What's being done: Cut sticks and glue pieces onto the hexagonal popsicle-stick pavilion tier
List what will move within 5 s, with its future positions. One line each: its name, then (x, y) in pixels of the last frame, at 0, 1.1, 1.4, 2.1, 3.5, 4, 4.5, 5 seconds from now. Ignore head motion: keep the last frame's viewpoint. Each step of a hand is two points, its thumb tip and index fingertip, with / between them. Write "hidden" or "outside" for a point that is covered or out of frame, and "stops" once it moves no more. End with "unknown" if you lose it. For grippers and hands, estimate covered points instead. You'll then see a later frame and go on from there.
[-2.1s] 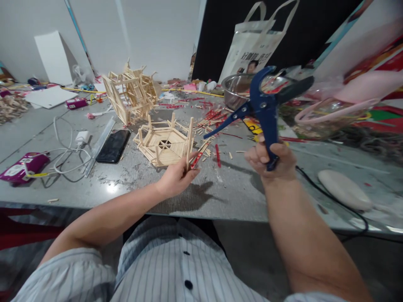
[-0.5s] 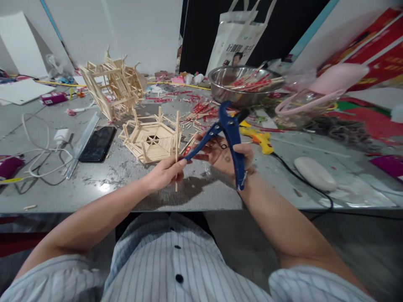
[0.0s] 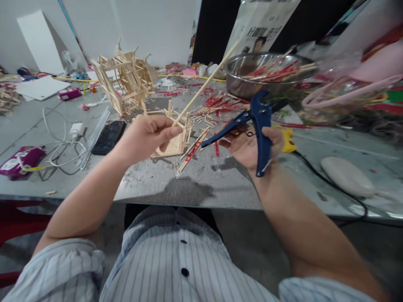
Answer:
long wooden stick: (203, 89) (201, 130) (202, 132) (202, 134) (200, 137) stops
left hand: (181, 128)/(176, 135) (173, 138)/(174, 138) (171, 138)/(175, 139) (171, 142)/(170, 144) (172, 143)/(170, 146) (174, 142)/(171, 146) stops
right hand: (263, 129)/(248, 122) (256, 134)/(245, 118) (255, 133)/(250, 124) (263, 130)/(257, 121) (253, 133)/(249, 124) (254, 133)/(254, 130) (252, 134)/(249, 124) (252, 134)/(249, 122)

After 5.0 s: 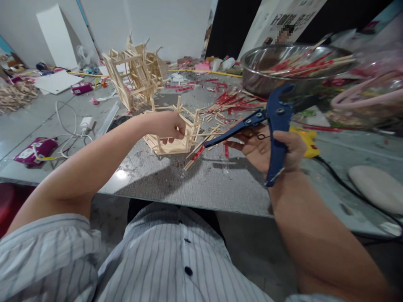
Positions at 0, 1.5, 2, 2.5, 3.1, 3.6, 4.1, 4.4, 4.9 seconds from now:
blue pipe cutter: (276, 117) (274, 119) (301, 112) (305, 111) (303, 111) (360, 106) (264, 121) (224, 134) (215, 140)
long wooden stick: (207, 134) (205, 136) (205, 136) (207, 136) (207, 136) (210, 133) (235, 83) (232, 102) (241, 118)
left hand: (181, 140)/(180, 142) (177, 140)/(183, 142) (177, 139)/(183, 141) (178, 140)/(182, 142) (177, 140)/(183, 142) (177, 138)/(182, 140) (197, 123)/(199, 121) (195, 132)/(199, 131) (199, 141)/(202, 143)
right hand: (267, 134)/(265, 120) (265, 133)/(260, 129) (285, 127)/(281, 118) (292, 123)/(285, 115) (288, 124)/(283, 114) (326, 118)/(328, 102) (237, 138)/(252, 119) (219, 151)/(223, 127) (218, 154)/(213, 132)

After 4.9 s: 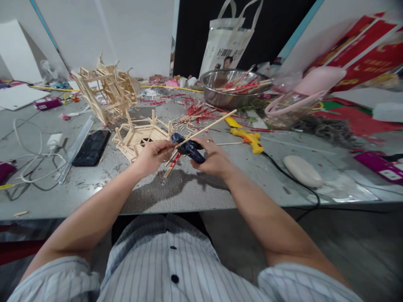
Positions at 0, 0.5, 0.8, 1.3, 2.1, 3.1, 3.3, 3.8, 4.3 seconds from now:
left hand: (174, 151)/(177, 153) (175, 152)/(173, 156) (175, 152)/(174, 156) (176, 152)/(168, 159) (176, 151)/(171, 160) (177, 153)/(178, 155) (181, 152)/(178, 156) (185, 152)/(178, 159) (184, 152)/(176, 160)

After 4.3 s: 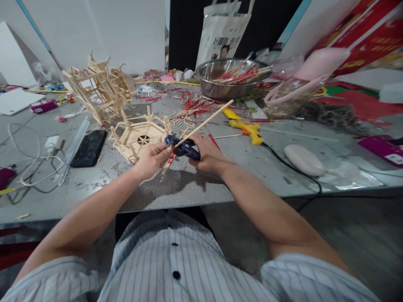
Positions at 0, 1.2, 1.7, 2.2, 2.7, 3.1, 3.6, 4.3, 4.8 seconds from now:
blue pipe cutter: (184, 148) (185, 149) (187, 145) (206, 131) (205, 140) stops
long wooden stick: (203, 123) (203, 124) (204, 115) (195, 128) (194, 135) (189, 149) (187, 148) (194, 144) (190, 157)
left hand: (179, 148)/(172, 157) (178, 149)/(166, 158) (177, 146)/(168, 154) (181, 150)/(172, 155) (176, 153)/(175, 160) (178, 156)/(175, 162) (178, 153)/(175, 160) (180, 159)/(180, 165) (173, 169)/(175, 173)
right hand: (189, 159)/(180, 141) (189, 159)/(182, 146) (192, 156)/(180, 134) (198, 142)/(212, 130) (187, 145)/(184, 139) (180, 152)/(182, 149) (180, 150)/(187, 151) (186, 154)/(195, 153) (183, 160)/(184, 163)

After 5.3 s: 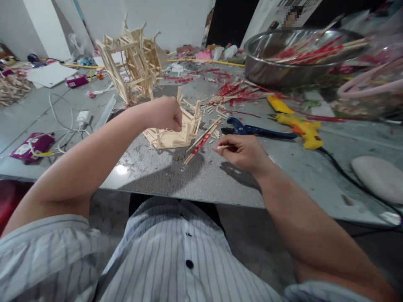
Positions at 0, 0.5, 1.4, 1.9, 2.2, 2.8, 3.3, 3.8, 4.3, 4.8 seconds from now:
blue pipe cutter: (244, 129) (244, 129) (244, 129) (244, 129) (244, 129) (249, 136) (248, 135) (273, 92) (299, 86) (285, 97)
long wooden stick: (224, 147) (225, 146) (226, 147) (213, 151) (214, 151) (226, 152) stops
short wooden stick piece: hidden hidden hidden hidden hidden (192, 127) (199, 118) (206, 131) (198, 131) (203, 135)
left hand: (176, 130)/(177, 130) (180, 133)/(179, 134) (181, 135)/(178, 138) (180, 136)/(179, 139) (180, 136)/(179, 138) (195, 131)/(193, 137) (206, 121)/(195, 126) (208, 135)/(205, 139) (201, 134)/(204, 121) (211, 143)/(208, 146)
right hand: (211, 149)/(216, 152) (211, 149)/(216, 153) (210, 151)/(214, 153) (205, 155)/(208, 157) (205, 155)/(208, 156) (241, 135)/(249, 133) (243, 145)/(250, 144) (262, 112)/(271, 109) (258, 123)/(251, 119) (232, 140)/(215, 126)

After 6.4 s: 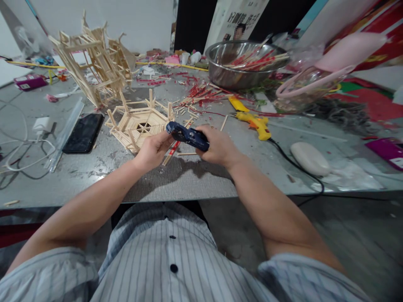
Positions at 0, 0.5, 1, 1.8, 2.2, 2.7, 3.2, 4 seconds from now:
blue pipe cutter: (189, 137) (188, 136) (198, 123) (200, 123) (197, 125) stops
short wooden stick piece: hidden hidden (175, 132) (155, 131) (156, 131) (156, 130) hidden hidden
left hand: (175, 139)/(179, 142) (174, 138)/(178, 140) (175, 137)/(173, 140) (150, 137)/(153, 138) (153, 137)/(155, 138) (155, 129)/(157, 130) (150, 134)/(159, 135) (151, 137)/(159, 138)
right hand: (197, 149)/(189, 133) (195, 148)/(191, 137) (199, 141)/(197, 122) (199, 141)/(196, 125) (197, 142)/(195, 127) stops

